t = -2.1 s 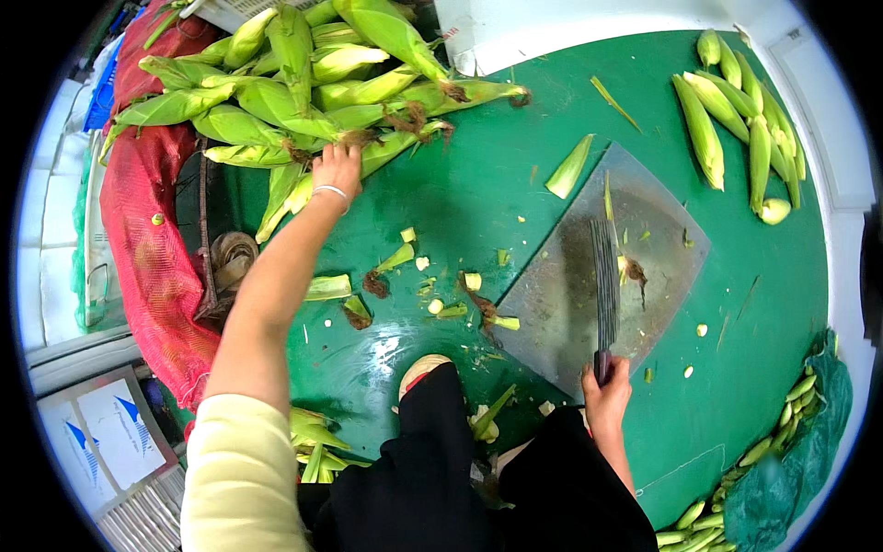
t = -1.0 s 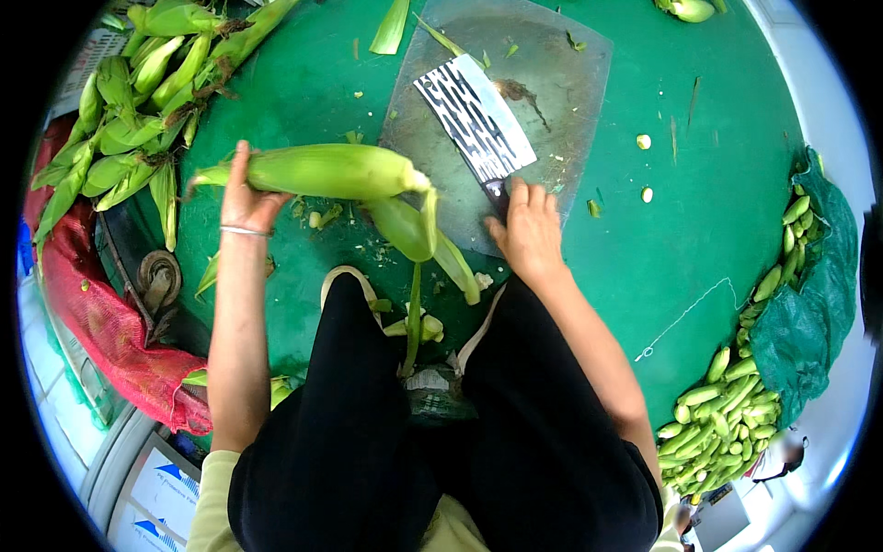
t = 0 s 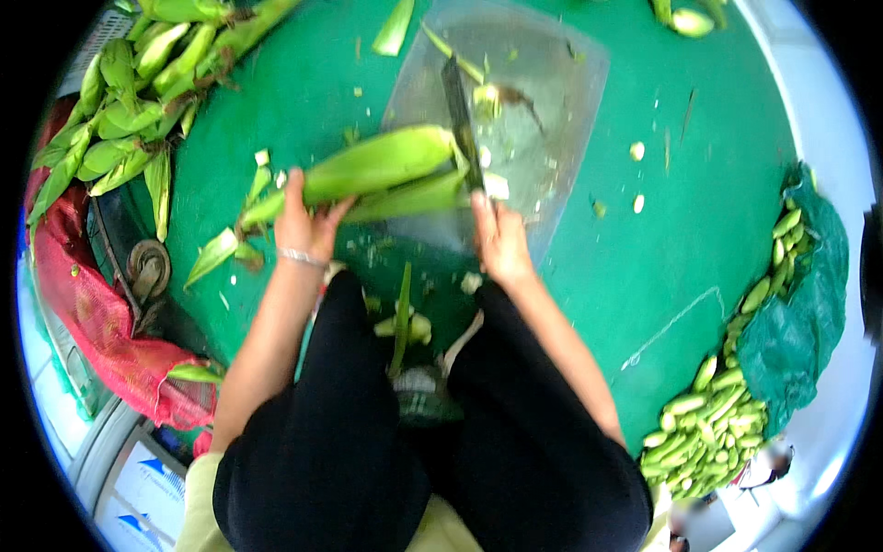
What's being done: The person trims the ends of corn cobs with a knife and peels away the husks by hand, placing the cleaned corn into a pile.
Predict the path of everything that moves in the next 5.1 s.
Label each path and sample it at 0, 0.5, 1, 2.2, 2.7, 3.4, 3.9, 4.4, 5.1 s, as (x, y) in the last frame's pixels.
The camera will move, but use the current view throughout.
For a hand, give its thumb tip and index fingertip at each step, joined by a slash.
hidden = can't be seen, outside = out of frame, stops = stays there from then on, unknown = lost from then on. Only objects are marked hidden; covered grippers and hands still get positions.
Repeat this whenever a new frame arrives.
cleaver with patterned blade: (465, 135) (534, 100) (421, 289) (456, 157) (401, 135) stops
green ear of corn: (366, 166) (237, 107) (449, 88) (391, 168) (355, 153) (431, 145) (401, 201) (391, 222) (550, 65)
loose corn husk: (407, 199) (407, 199) (369, 296) (361, 281) stops
corn tip with brown silk: hidden hidden (513, 74) (501, 108) stops
left hand: (293, 167)/(307, 168) (151, 117)/(192, 83) (481, 104)/(448, 78) (389, 201)/(404, 131) (350, 184)/(322, 204) (387, 143)/(385, 164) (427, 212)/(405, 155) (419, 239)/(406, 165) (248, 65)/(242, 53)
right hand: (476, 196)/(478, 219) (543, 153)/(562, 173) (490, 342)/(505, 328) (492, 188)/(509, 199) (369, 150)/(381, 187) (440, 153)/(487, 133) (392, 178)/(408, 154) (400, 221)/(380, 176) (555, 95)/(564, 86)

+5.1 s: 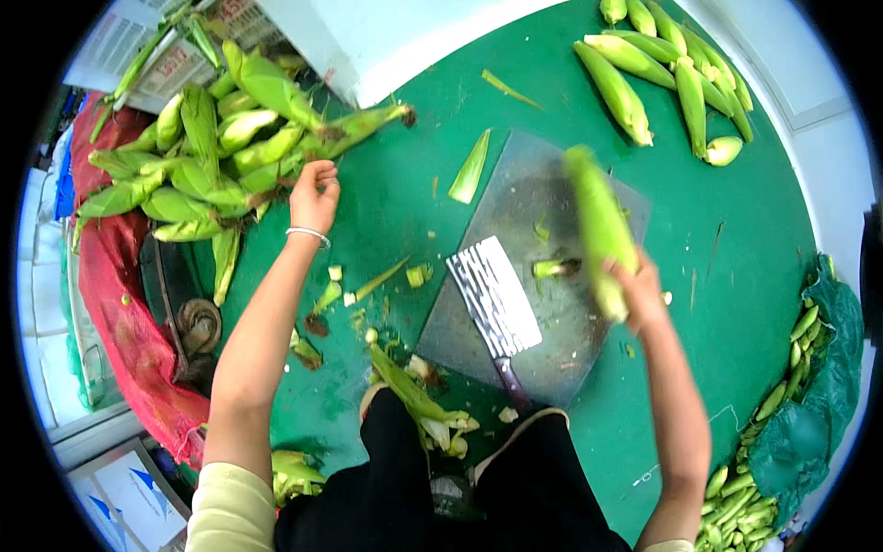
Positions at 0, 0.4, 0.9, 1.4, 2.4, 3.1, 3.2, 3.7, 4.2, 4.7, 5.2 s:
cleaver with patterned blade: (498, 312) (498, 312) (494, 311) (554, 314) (535, 314) (523, 335) (609, 279) (524, 349) (594, 299) (556, 332) (545, 303)
green ear of corn: (602, 232) (646, 64) (646, 64) hidden hidden hidden hidden hidden hidden hidden hidden
green ear of corn: (338, 135) (339, 153) (297, 176) (427, 290) (424, 289) (299, 243) (305, 251) (401, 260) (444, 292) (417, 273) (448, 294)
left hand: (333, 181)/(328, 167) (337, 159)/(350, 133) (204, 158)/(205, 152) (400, 282)/(385, 266) (365, 280)/(373, 272) (224, 269)/(235, 253) (232, 270)/(243, 252) (352, 257)/(348, 243) (410, 293)/(404, 280) (399, 240)/(391, 216) (468, 308)/(488, 258)
right hand: (603, 263)/(611, 247) (601, 264)/(602, 252) (502, 381)/(514, 366) (548, 370)/(563, 379) (553, 336)/(532, 370) (557, 387)/(551, 410) (614, 314)/(599, 347) (538, 411)/(541, 427) (591, 345)/(566, 369) (567, 370)/(546, 403) (550, 350)/(543, 375)

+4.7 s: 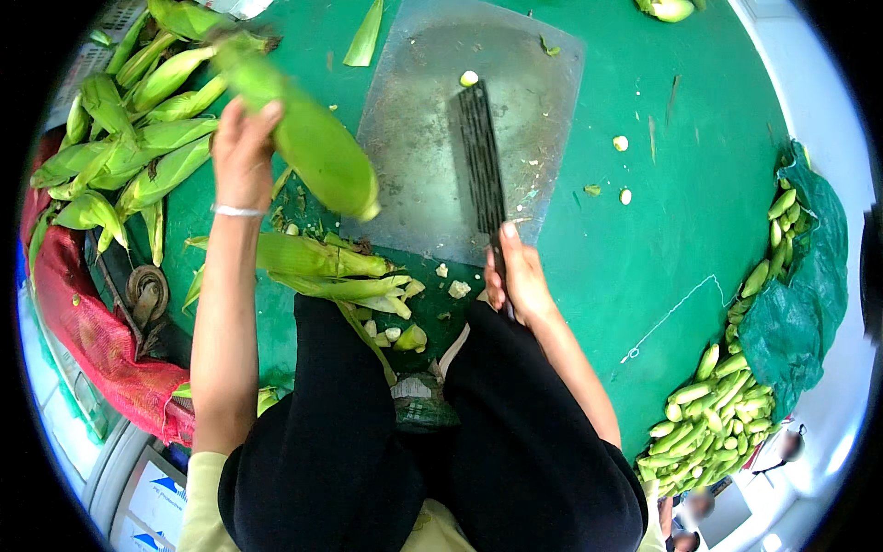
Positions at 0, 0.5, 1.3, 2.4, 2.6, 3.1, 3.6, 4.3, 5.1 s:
cleaver with patterned blade: (483, 172) (465, 145) (472, 150) (429, 127) stops
green ear of corn: (306, 135) (357, 161) (349, 210) (347, 213) (396, 199) (369, 143) (401, 113) (461, 172) (474, 200)
left hand: (282, 106)/(276, 90) (388, 175)/(400, 116) (363, 184)/(377, 191) (301, 263)/(287, 212) (321, 257)/(305, 193) (260, 141)/(264, 148) (290, 112)/(304, 129) (371, 173)/(360, 195) (417, 228)/(399, 139)
right hand: (510, 224)/(494, 268) (487, 204)/(487, 238) (494, 214)/(495, 250) (319, 249)/(329, 238) (329, 239)/(343, 234) (320, 189)/(352, 188) (388, 101)/(381, 150) (385, 159)/(398, 143) (446, 204)/(460, 188)

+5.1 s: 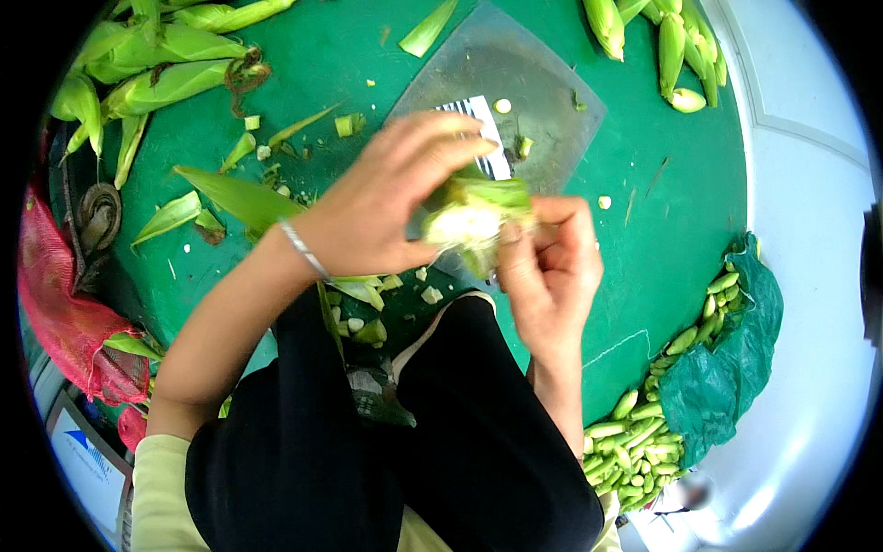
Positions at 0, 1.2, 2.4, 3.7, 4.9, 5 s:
cleaver with patterned blade: (477, 138) (477, 138) (565, 132) (498, 190) (507, 153) (513, 144)
green ear of corn: (476, 218) outside hidden hidden hidden hidden
green ear of corn: (168, 86) (163, 120) (393, 137) (298, 91) (403, 153) (405, 152)
left hand: (461, 236)/(483, 153) (170, 138)/(186, 94) (321, 111)/(321, 123) (189, 85)/(210, 91) (393, 183)/(398, 138) (394, 184)/(400, 137)
right hand: (503, 225)/(517, 215) (546, 104)/(549, 94) (518, 234)/(499, 257) (482, 277)/(471, 302) (493, 241)/(480, 260) (490, 219)/(474, 241)

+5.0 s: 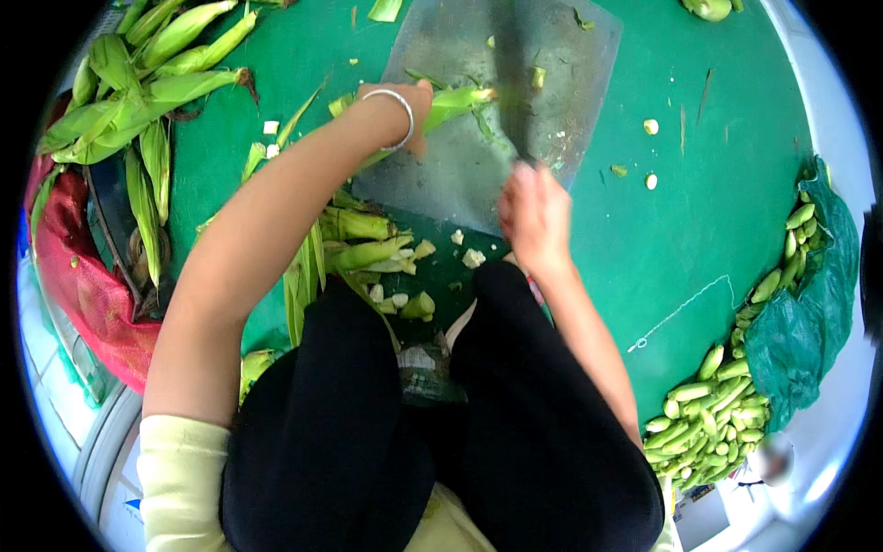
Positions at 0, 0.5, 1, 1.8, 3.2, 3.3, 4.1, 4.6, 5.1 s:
cleaver with patterned blade: (513, 76) (519, 110) (514, 94) (514, 94) (514, 94) (514, 94) (550, 141) (509, 72) (483, 94)
green ear of corn: (411, 116) (440, 120) (382, 138) (471, 139) hidden hidden hidden hidden hidden
green ear of corn: (155, 101) (155, 101) (155, 101) (155, 101) (155, 101) (134, 118) (347, 84) (373, 114) (377, 118)
left hand: (413, 151)/(409, 103) (421, 179)/(455, 105) (360, 165)/(316, 164) (401, 147)/(407, 180) (196, 87)/(204, 101) (181, 94)/(202, 96) (311, 177)/(284, 140) (343, 188)/(318, 142) (343, 179)/(331, 164)
right hand: (509, 164)/(503, 192) (528, 178)/(553, 170) (402, 143)/(419, 166) (491, 124)/(503, 123) outside (531, 119)/(544, 101) (542, 248)/(560, 244) (507, 168)/(521, 194) (483, 176)/(491, 190)

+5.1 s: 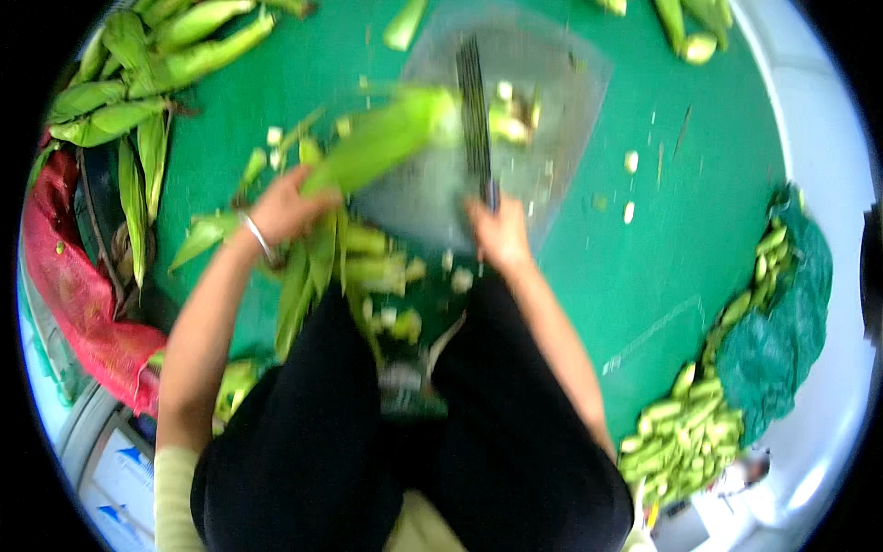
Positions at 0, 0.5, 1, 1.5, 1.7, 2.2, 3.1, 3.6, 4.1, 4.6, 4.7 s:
cleaver with patterned blade: (476, 124) (571, 113) (373, 287) (544, 142) (511, 128) (507, 123) (451, 149) stops
green ear of corn: (379, 141) (253, 151) (388, 119) (435, 125) (439, 134) (393, 165) (337, 125) (302, 192) (266, 258) (285, 271) (326, 270)
loose corn husk: (309, 269) (309, 269) (215, 297) hidden hidden hidden hidden hidden hidden hidden hidden
loose corn husk: hidden (425, 133) (227, 257) hidden hidden hidden hidden hidden hidden hidden hidden
left hand: (335, 197)/(323, 181) (189, 221)/(209, 201) (325, 105)/(355, 81) (397, 169)/(432, 102) (387, 172)/(426, 107) (371, 187)/(389, 139) (404, 183)/(386, 123) (399, 205)/(383, 127) (323, 210)/(315, 229) (344, 222)/(313, 246) (378, 242)/(340, 263)
right hand: (469, 201)/(475, 215) (557, 181)/(562, 190) (461, 344)/(470, 332) (547, 231)/(541, 251) (526, 195)/(516, 227) (528, 172)/(508, 214) (386, 146)/(392, 167) (382, 161)/(387, 132) (404, 158)/(392, 179) (392, 210)/(382, 223) (433, 221)/(419, 228)

